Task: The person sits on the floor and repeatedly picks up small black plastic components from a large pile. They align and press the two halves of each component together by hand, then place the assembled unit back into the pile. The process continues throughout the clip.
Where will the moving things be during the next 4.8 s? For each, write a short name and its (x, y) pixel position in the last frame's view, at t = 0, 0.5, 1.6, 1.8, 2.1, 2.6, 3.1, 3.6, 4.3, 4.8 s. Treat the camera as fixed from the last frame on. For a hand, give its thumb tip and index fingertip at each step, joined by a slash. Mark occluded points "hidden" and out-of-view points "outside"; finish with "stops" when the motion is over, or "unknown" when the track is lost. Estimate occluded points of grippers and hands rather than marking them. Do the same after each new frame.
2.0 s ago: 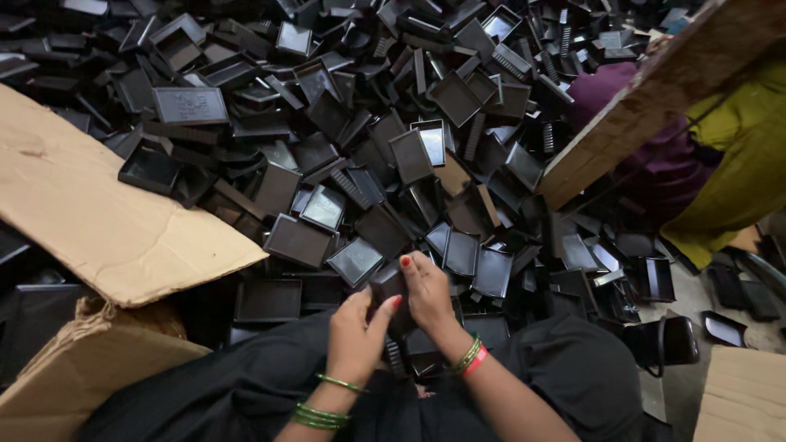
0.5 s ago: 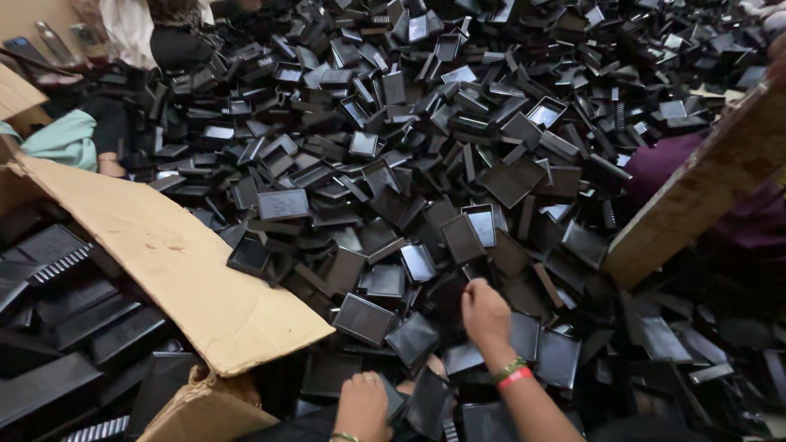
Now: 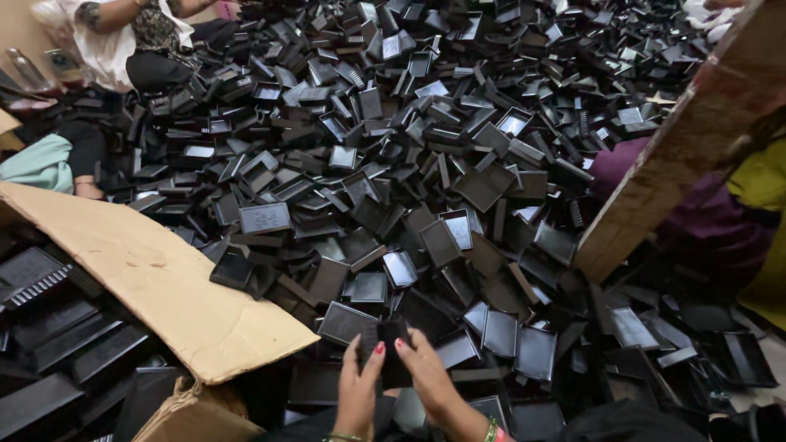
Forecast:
black plastic case lid: (375, 356) (379, 357) (477, 387) hidden hidden hidden hidden hidden hidden hidden
black plastic case tray: (394, 351) (389, 354) (484, 383) hidden hidden hidden hidden hidden hidden hidden
flat black plastic case half: (348, 325) (348, 325) (348, 325) (348, 325) (349, 321) (351, 323) (317, 314) (366, 340) (360, 327) (360, 327)
glossy black plastic case half: (424, 313) (424, 313) (424, 313) (424, 313) (424, 313) (406, 303) (518, 329) (531, 355) (523, 339) (457, 390)
black plastic case tray: (316, 383) (316, 383) (316, 383) (316, 383) (316, 383) hidden hidden hidden (301, 372) (439, 397)
left hand: (380, 344)/(372, 326) (386, 354)/(375, 331) (437, 397)/(426, 389) (402, 383)/(383, 363) (384, 349)/(358, 319) (372, 328)/(332, 305) (287, 307)/(315, 298) (351, 330)/(381, 330) (327, 380)/(323, 350) (424, 359)/(424, 350)
right hand: (402, 349)/(393, 340) (398, 354)/(397, 326) (496, 343)/(488, 341) (773, 382)/(753, 369) outside (413, 311)/(420, 286) (528, 323)/(527, 316) (566, 320)/(514, 327) (557, 313)/(518, 308) (469, 351)/(443, 351)

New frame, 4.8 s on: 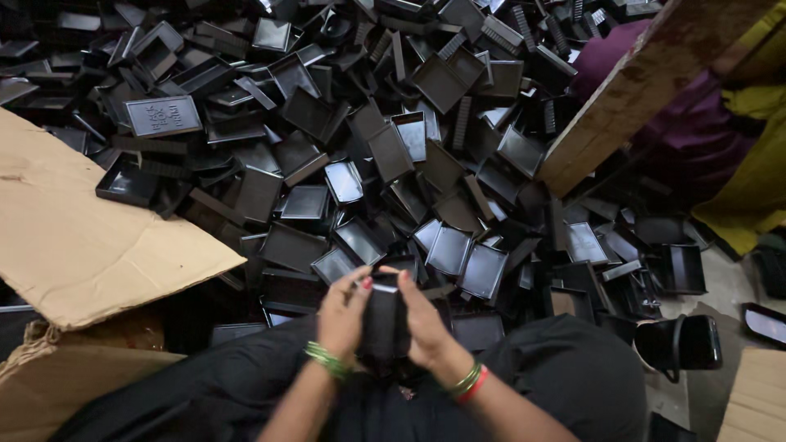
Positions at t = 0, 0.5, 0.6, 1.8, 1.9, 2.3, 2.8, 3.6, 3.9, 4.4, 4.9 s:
black plastic case lid: hidden hidden hidden (357, 325) (361, 324) (356, 319) (362, 321) (360, 317) (376, 306) stops
black plastic case tray: (390, 272) (390, 272) (390, 272) (390, 272) (390, 272) (390, 272) (429, 261) (401, 297) stops
left hand: (362, 281)/(364, 270) (382, 292)/(372, 272) (380, 290)/(371, 271) (325, 361)/(322, 347) (331, 357)/(332, 349) (269, 313)/(258, 312) (353, 347)/(359, 294) (365, 284)/(388, 279) (357, 286)/(378, 276) (367, 289)/(377, 283) (347, 282)/(373, 280)

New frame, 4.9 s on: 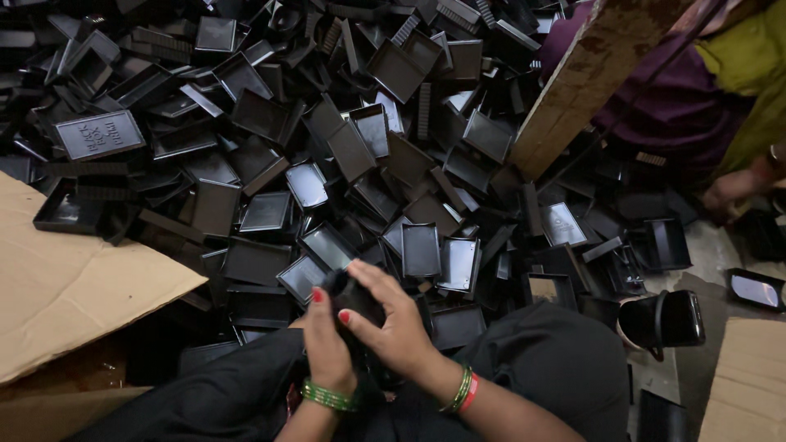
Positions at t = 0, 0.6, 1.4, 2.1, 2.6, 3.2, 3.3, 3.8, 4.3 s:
black plastic case lid: (344, 313) (340, 317) (496, 283) hidden hidden hidden hidden hidden hidden
black plastic case tray: (362, 309) (361, 311) (508, 283) hidden hidden hidden hidden hidden hidden
black plastic lid with lettering: (401, 332) (401, 332) (401, 332) (388, 323) (389, 314) (378, 324) (371, 328) (387, 313) (385, 329)
black plastic tray with ribbed edge: hidden hidden (362, 337) (350, 327) (359, 304) (361, 304) (353, 308) (375, 314) (376, 328)
left hand: (310, 294)/(340, 288) (331, 302)/(354, 290) (366, 331)/(350, 302) (358, 357)/(329, 329) (364, 316)/(348, 298) (359, 312)/(373, 294) (355, 306)/(371, 293) (406, 323)/(360, 278) (370, 302)/(367, 295)
right hand: (348, 314)/(355, 265) (354, 310)/(355, 269) (535, 254)/(522, 252) (373, 351)/(382, 314) (384, 326)/(378, 306) (379, 296)/(375, 281) (390, 285)/(377, 278) (415, 279)/(386, 272) (411, 287)/(371, 278)

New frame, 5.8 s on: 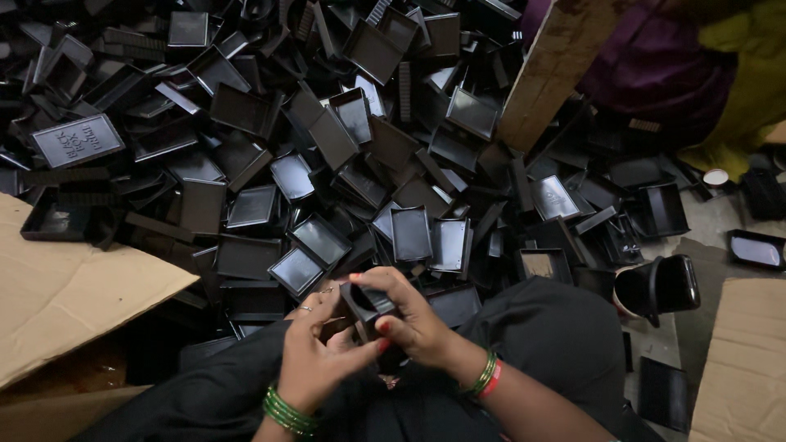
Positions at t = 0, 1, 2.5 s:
left hand: (380, 343)/(360, 291) (390, 359)/(374, 293) (395, 353)/(392, 296)
right hand: (383, 325)/(356, 279) (386, 346)/(370, 270) outside

